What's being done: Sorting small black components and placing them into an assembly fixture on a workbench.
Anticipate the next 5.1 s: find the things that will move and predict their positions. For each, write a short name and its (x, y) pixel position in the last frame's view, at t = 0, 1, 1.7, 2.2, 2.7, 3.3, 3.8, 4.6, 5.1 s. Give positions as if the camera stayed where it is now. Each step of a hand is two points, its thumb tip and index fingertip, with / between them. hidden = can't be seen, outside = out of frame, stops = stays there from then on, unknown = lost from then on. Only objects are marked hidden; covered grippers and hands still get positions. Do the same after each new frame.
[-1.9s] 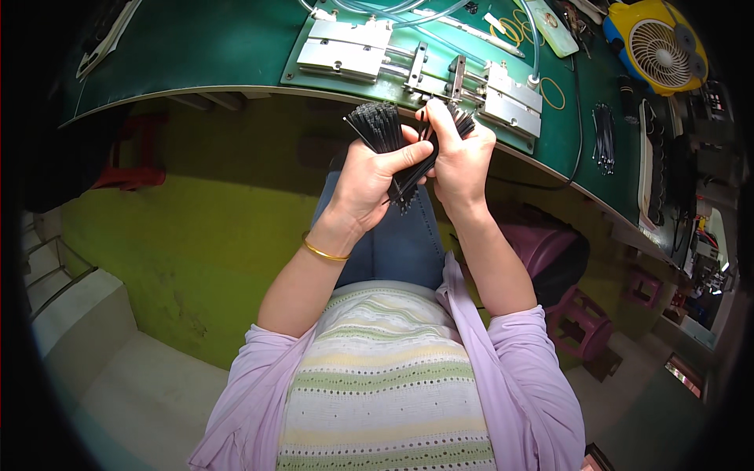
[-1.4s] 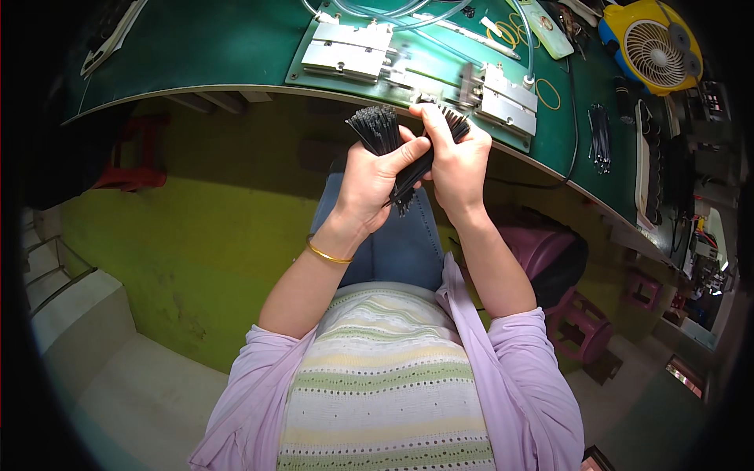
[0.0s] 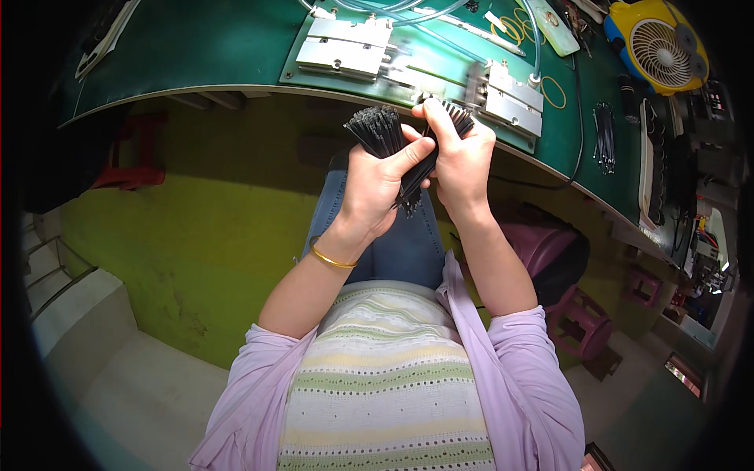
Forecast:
left hand: (427, 140)/(427, 143) (415, 152)/(419, 146) (415, 148)/(418, 140) (418, 149)/(422, 138) (413, 153)/(414, 145) (415, 150)/(415, 142) stops
right hand: (431, 103)/(416, 112) (427, 113)/(418, 133) (430, 106)/(419, 116) stops

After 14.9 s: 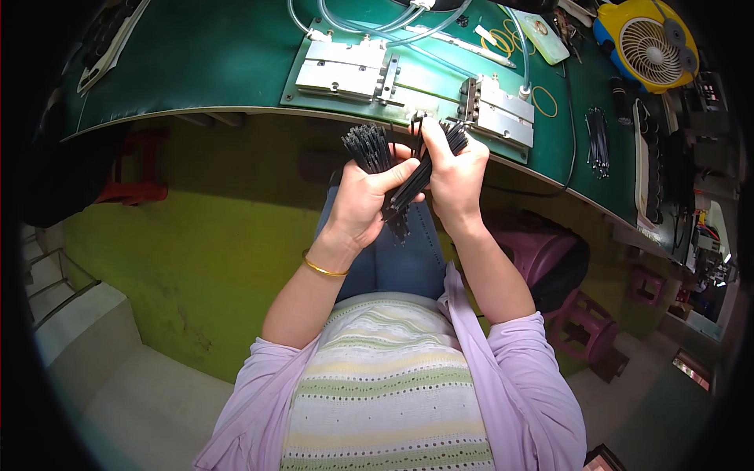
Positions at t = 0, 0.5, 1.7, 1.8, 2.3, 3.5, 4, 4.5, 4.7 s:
bundle of thin black strips: (372, 154) (375, 154) (374, 152) (373, 154) (375, 151) (397, 328) (378, 327) (379, 330) (385, 337)
bundle of thin black strips: (423, 174) (422, 176) (424, 174) (423, 177) (423, 172) (452, 320) (456, 332) stops
left hand: (410, 162)/(411, 157) (410, 160)/(411, 158) (413, 159)/(415, 155) (412, 161)/(414, 159) (413, 155)/(417, 154) (441, 324)/(424, 332) (431, 319)/(415, 333) (434, 320)/(423, 329) (436, 326)/(425, 329)
right hand: (428, 124)/(416, 134) (423, 125)/(412, 137) (427, 122)/(418, 136) (422, 129)/(412, 139) (426, 123)/(415, 130) (428, 305)/(426, 313) (435, 314)/(425, 318) stops

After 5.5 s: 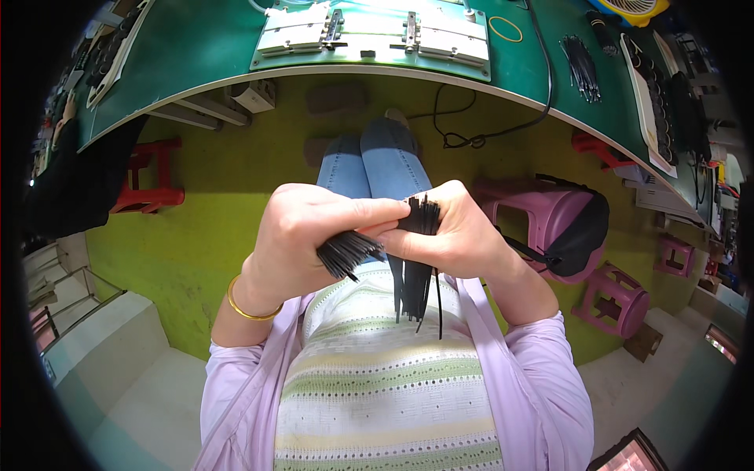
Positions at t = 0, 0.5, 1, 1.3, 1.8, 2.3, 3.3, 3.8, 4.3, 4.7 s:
bundle of thin black strips: (346, 252) (362, 270) (339, 268) (300, 229) (294, 202) (296, 208) (317, 195) (298, 196) (325, 223) (313, 211)
bundle of thin black strips: (416, 257) (409, 254) (426, 252) (416, 259) (422, 263) (422, 267) (413, 270) (410, 272) (406, 267) (413, 253)
left hand: (377, 234)/(396, 205) (358, 246)/(386, 213) (356, 222)/(358, 214) (366, 217)/(359, 207) (371, 233)/(366, 215) (370, 234)/(358, 223) (374, 227)/(388, 204) (362, 220)/(387, 190) (367, 209)/(380, 196) (368, 229)/(363, 214)
right hand: (380, 242)/(378, 241) (378, 238)/(382, 242) (383, 227)/(382, 250) (383, 235)/(382, 252) (387, 252)/(385, 264) (389, 257)/(388, 268) (376, 263)/(380, 270) (375, 262)/(380, 274) (370, 252)/(377, 258) (379, 225)/(394, 245)

